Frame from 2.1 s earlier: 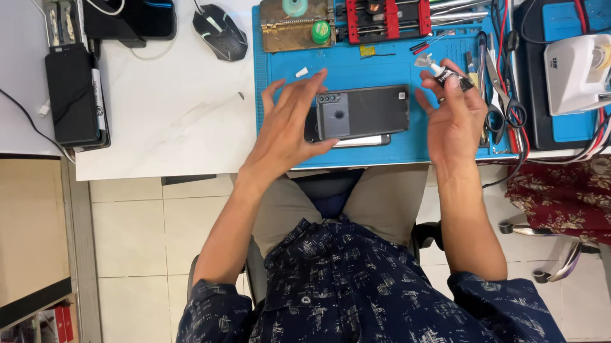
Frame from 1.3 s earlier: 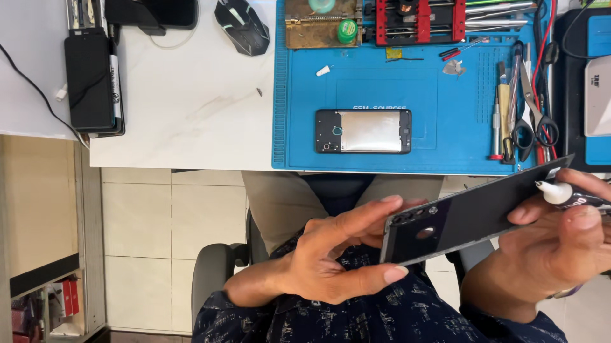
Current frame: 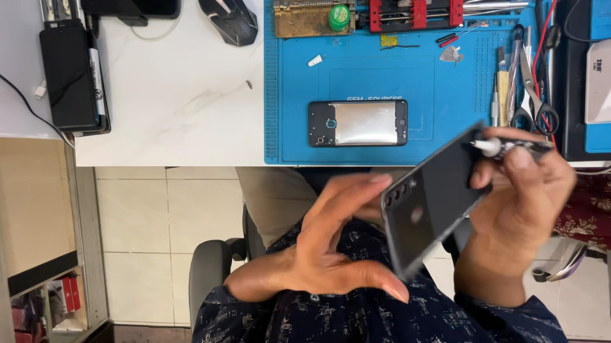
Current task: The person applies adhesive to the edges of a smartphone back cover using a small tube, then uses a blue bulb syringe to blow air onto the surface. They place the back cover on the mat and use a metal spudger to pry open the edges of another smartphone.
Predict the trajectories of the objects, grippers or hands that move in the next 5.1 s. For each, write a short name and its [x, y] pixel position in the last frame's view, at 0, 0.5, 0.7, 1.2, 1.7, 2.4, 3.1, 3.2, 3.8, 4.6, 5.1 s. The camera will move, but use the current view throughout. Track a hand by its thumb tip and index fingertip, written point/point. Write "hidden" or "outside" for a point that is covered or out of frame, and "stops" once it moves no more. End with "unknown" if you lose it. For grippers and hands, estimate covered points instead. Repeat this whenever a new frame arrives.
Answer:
black phone back cover: [439, 195] [489, 148] [492, 142] [487, 140] [489, 153] [486, 149] [482, 148] [483, 147] [471, 200] [476, 197] [463, 184]
black adhesive tube with white nozzle: [512, 148] hidden hidden hidden hidden hidden hidden hidden [594, 206] [590, 203] [563, 177]
left hand: [397, 300]/[380, 186] [463, 144]/[451, 95] [466, 145]/[469, 110] [467, 136]/[451, 92] [466, 148]/[459, 117] [458, 143]/[446, 119] [463, 139]/[450, 119] [459, 138]/[448, 118] [365, 190]/[420, 154] [383, 216]/[403, 171] [384, 203]/[402, 170]
right hand: [515, 160]/[499, 137] [439, 169]/[441, 177] [444, 166]/[434, 167] [446, 166]/[451, 170] [451, 159]/[436, 140] [439, 165]/[432, 152] [439, 165]/[428, 139] [440, 167]/[430, 143] [581, 224]/[581, 181] [583, 231]/[610, 193] [566, 204]/[544, 188]

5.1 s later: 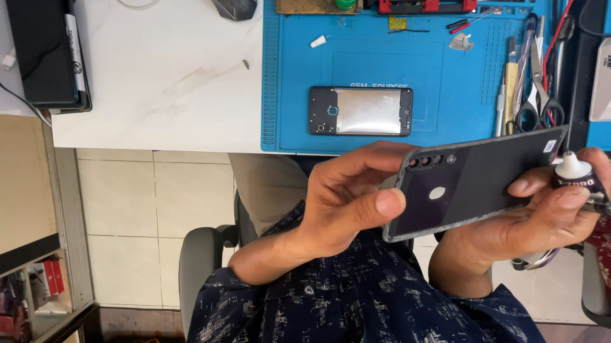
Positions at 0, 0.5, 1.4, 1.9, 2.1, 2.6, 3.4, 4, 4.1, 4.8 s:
black phone back cover: [475, 183] [468, 178] [468, 172] [467, 173] [467, 173] [464, 170] [460, 169] [471, 254] [473, 267] [427, 148]
black adhesive tube with white nozzle: [577, 179] [566, 169] [565, 164] [564, 170] [562, 170] [556, 161] [552, 160] [582, 279] [586, 295] [396, 178]
left hand: [395, 202]/[414, 166] [395, 196]/[415, 166] [397, 190]/[406, 162] [389, 195]/[387, 159] [391, 197]/[391, 152] [395, 195]/[391, 163] [390, 193]/[387, 170] [335, 300]/[321, 275] [358, 289]/[353, 272] [364, 181]/[355, 168]
right hand: [578, 207]/[553, 188] [563, 188]/[569, 150] [565, 185]/[569, 147] [563, 190]/[571, 155] [561, 190]/[569, 155] [559, 178]/[558, 145] [555, 180]/[555, 146] [538, 290]/[540, 296] [548, 281]/[572, 257] [392, 190]/[405, 167]

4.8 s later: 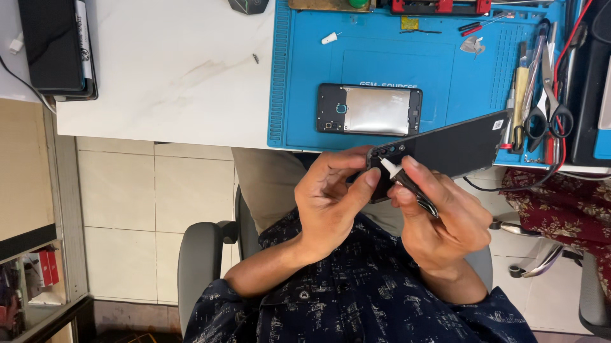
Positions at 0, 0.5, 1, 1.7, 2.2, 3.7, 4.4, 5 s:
black adhesive tube with white nozzle: [406, 181] [403, 175] [405, 175] [412, 175] [417, 174] [438, 169] [449, 166] [464, 161]
right hand: [401, 193]/[415, 170] [396, 185]/[408, 164] [400, 186]/[410, 163] [409, 186]/[417, 162] [414, 185]/[423, 162] [437, 180]/[441, 155] [449, 174]/[454, 152] [466, 170]/[466, 146]

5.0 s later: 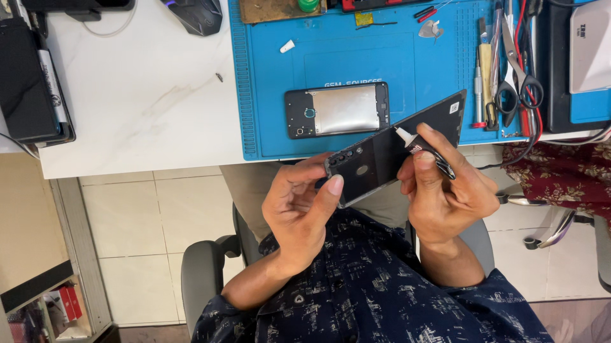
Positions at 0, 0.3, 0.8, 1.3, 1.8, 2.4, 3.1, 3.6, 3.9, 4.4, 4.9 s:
black phone back cover: [398, 147] [396, 146] [395, 149] [394, 150] [393, 150] [393, 150] [393, 151] [392, 152] [393, 152] [381, 144] [369, 145]
black adhesive tube with white nozzle: [424, 150] [428, 147] [435, 142] [442, 139] [450, 136] [461, 130] [471, 124] [481, 120] [485, 119] [531, 102] [397, 89]
left hand: [337, 189]/[323, 179] [336, 190]/[323, 180] [334, 191]/[321, 181] [335, 192]/[321, 183] [333, 192]/[320, 183] [334, 191]/[320, 184] [334, 192]/[321, 184] [333, 192]/[318, 184] [333, 192]/[318, 184] [320, 182]/[306, 178] [342, 190]/[308, 137]
right hand: [425, 159]/[425, 133] [430, 156]/[430, 132] [438, 152]/[439, 128] [446, 147]/[446, 123] [454, 143]/[454, 119] [467, 137]/[465, 113] [475, 130]/[474, 108] [485, 127]/[484, 103] [490, 125]/[487, 102] [524, 119]/[541, 85] [393, 99]/[402, 74]

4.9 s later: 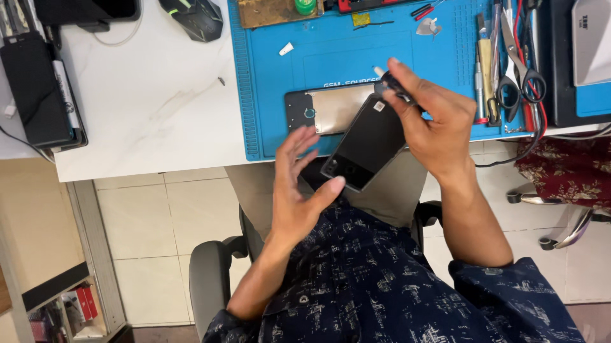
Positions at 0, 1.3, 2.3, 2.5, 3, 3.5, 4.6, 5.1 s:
black phone back cover: [368, 143] [374, 175] [377, 171] [377, 171] [375, 171] [375, 171] [372, 169] [381, 147]
black adhesive tube with white nozzle: [394, 86] [379, 155] [392, 153] [395, 150] [406, 146] [419, 142] [434, 134] [422, 148]
left hand: [340, 187]/[307, 135] [372, 177]/[364, 150] [374, 178]/[366, 155] [373, 178]/[365, 157] [373, 178]/[363, 156] [373, 178]/[364, 156] [369, 178]/[354, 158] [359, 161]/[342, 156]
right hand: [391, 96]/[398, 71] [383, 164]/[380, 139] [396, 160]/[392, 137] [400, 157]/[396, 136] [411, 153]/[408, 133] [426, 150]/[423, 128] [443, 139]/[435, 119] [415, 160]/[425, 129]

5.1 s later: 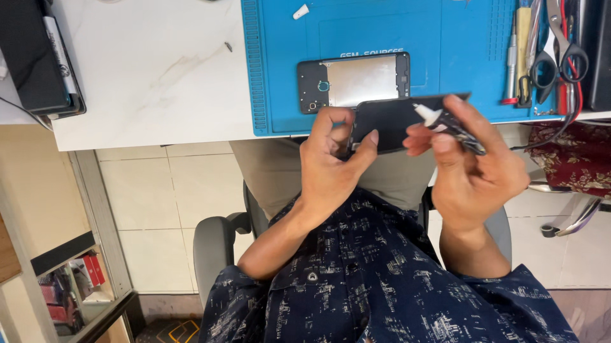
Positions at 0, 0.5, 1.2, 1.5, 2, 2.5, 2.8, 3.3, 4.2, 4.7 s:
black phone back cover: [401, 125] [426, 124] [428, 125] [427, 126] [424, 126] [421, 126] [420, 125] [418, 126] [415, 126] [413, 126]
black adhesive tube with white nozzle: [449, 127] [403, 132] [415, 130] [421, 129] [429, 128] [438, 125] [442, 124] [454, 120] [471, 115] [483, 111]
left hand: [375, 140]/[357, 134] [387, 151]/[369, 131] [386, 154]/[367, 134] [385, 154]/[364, 134] [381, 157]/[359, 134] [377, 157]/[354, 136] [376, 157]/[352, 136] [373, 156]/[349, 135] [369, 157]/[344, 138] [366, 156]/[341, 137]
right hand: [441, 139]/[453, 105] [410, 139]/[406, 120] [423, 135]/[420, 125] [428, 135]/[425, 125] [437, 135]/[431, 126] [449, 132]/[441, 124] [453, 130]/[443, 124] [466, 125]/[453, 122] [483, 121]/[473, 117] [496, 117]/[486, 112]

